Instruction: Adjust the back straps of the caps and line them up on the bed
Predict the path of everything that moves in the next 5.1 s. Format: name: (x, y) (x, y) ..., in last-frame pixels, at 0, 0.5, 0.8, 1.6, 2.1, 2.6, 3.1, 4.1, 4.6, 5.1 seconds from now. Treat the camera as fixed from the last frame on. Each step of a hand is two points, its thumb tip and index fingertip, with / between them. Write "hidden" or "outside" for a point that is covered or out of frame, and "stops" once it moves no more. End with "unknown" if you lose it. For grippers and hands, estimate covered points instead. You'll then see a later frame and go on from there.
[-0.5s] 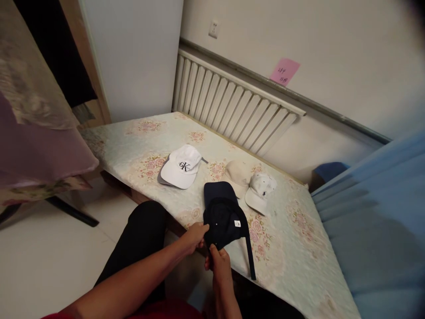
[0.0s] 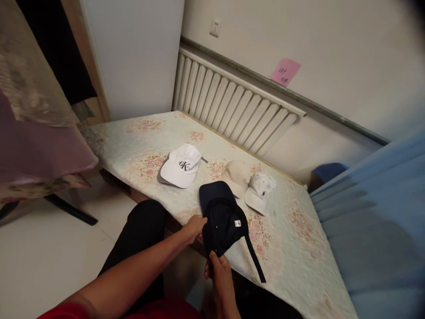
right hand: (211, 249)/(209, 258) (213, 248)/(211, 259) (216, 249)/(213, 260) (224, 253)/(214, 261) (219, 259)/(218, 255) (221, 252)/(222, 250) (234, 250)/(231, 248) (234, 249)/(234, 243) (235, 246)/(234, 242) (231, 241)/(232, 237)

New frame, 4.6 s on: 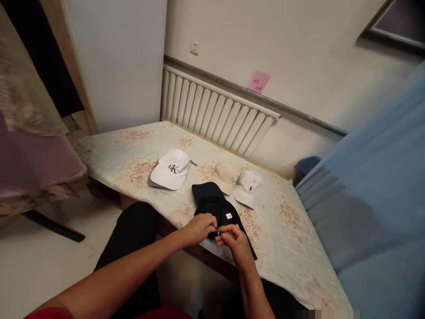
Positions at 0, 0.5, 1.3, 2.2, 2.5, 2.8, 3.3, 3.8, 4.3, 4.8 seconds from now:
dark navy baseball cap: (214, 208) (214, 207) (213, 204) (212, 207) (212, 208) (212, 210) (212, 216) (209, 216) stops
left hand: (213, 227)/(215, 230) (213, 226)/(216, 229) (211, 225)/(218, 220) (213, 229)/(216, 225) (211, 231)/(214, 227) (206, 220)/(208, 215) (206, 218)/(209, 213) stops
right hand: (223, 232)/(222, 230) (219, 230)/(220, 227) (216, 225)/(216, 220) (247, 222)/(246, 218) (236, 227)/(235, 220) (237, 237)/(231, 236) (235, 232)/(232, 232) (224, 218)/(221, 223) (222, 209)/(224, 211) (233, 194)/(235, 195)

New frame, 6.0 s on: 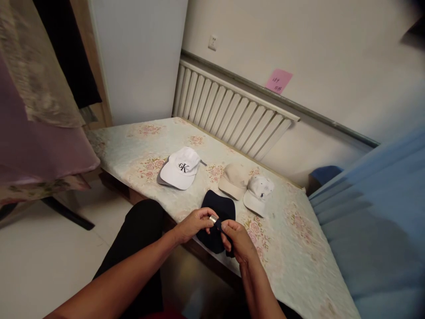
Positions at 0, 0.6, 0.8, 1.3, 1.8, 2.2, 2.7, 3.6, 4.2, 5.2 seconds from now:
left hand: (214, 224)/(217, 219) (215, 226)/(218, 221) (216, 227)/(219, 222) (216, 228)/(219, 222) (217, 229)/(219, 223) (218, 229)/(219, 223) (219, 231)/(220, 224) (218, 233)/(217, 223) (215, 223)/(216, 227) (205, 230)/(210, 229)
right hand: (222, 223)/(223, 232) (221, 223)/(222, 231) (220, 223)/(222, 232) (220, 224)/(221, 229) (219, 224)/(220, 230) (219, 227)/(219, 228) (220, 228)/(222, 227) (218, 233)/(217, 223) (220, 235)/(217, 231) (230, 237)/(222, 233)

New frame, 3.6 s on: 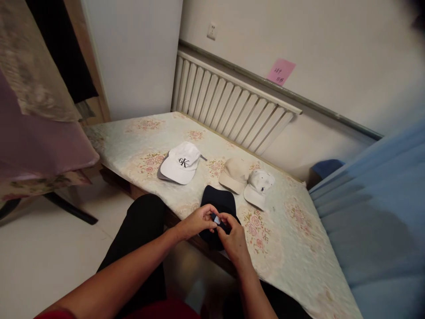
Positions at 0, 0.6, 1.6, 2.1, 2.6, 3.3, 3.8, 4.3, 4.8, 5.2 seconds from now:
left hand: (218, 226)/(218, 216) (216, 216)/(217, 220) (206, 223)/(210, 222) (204, 216)/(208, 216) (204, 209)/(207, 213) (213, 229)/(217, 221) (215, 226)/(217, 222) (218, 231)/(216, 221) stops
right hand: (218, 226)/(218, 216) (220, 228)/(218, 224) (230, 230)/(223, 226) (233, 228)/(227, 227) (233, 231)/(228, 231) stops

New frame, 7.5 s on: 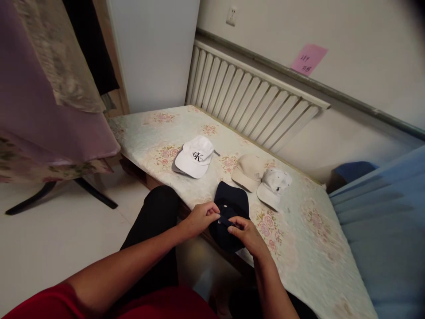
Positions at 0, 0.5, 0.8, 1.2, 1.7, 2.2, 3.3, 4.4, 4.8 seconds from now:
dark navy baseball cap: (229, 215) (229, 216) (230, 217) (230, 216) (231, 216) (232, 218) (237, 218) (271, 216) (281, 210)
left hand: (217, 216)/(219, 215) (215, 219)/(215, 220) (216, 219)/(216, 220) (216, 218)/(216, 220) (212, 218)/(217, 214) (217, 220)/(222, 223) (223, 224)/(226, 226) (266, 197)/(261, 199) (268, 206)/(261, 204)
right hand: (229, 228)/(226, 226) (228, 227)/(226, 225) (228, 227)/(227, 226) (228, 226)/(228, 227) (229, 227)/(225, 221) (233, 229)/(227, 223) (238, 228)/(235, 225) (224, 223)/(220, 211) (259, 222)/(264, 210)

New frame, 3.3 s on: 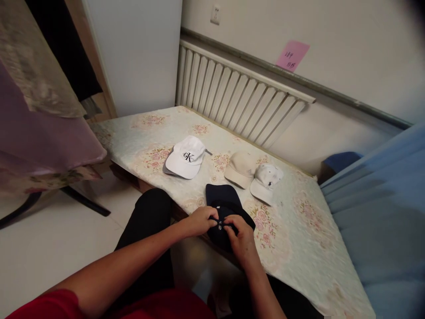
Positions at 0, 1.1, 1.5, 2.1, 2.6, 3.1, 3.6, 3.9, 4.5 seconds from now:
dark navy baseball cap: (228, 215) (259, 211) (268, 204) (238, 210) (244, 203) (236, 196) (232, 196) stops
left hand: (214, 223)/(217, 224) (254, 193)/(249, 195) (255, 201)/(248, 200) (245, 213)/(241, 213) (234, 197)/(237, 195) (232, 193)/(234, 190) (227, 193)/(224, 190) stops
right hand: (229, 225)/(226, 222) (214, 221)/(211, 210) (248, 218)/(254, 205) (250, 208)/(245, 210) (254, 197)/(252, 201) (242, 188)/(242, 191) (234, 188)/(236, 187) stops

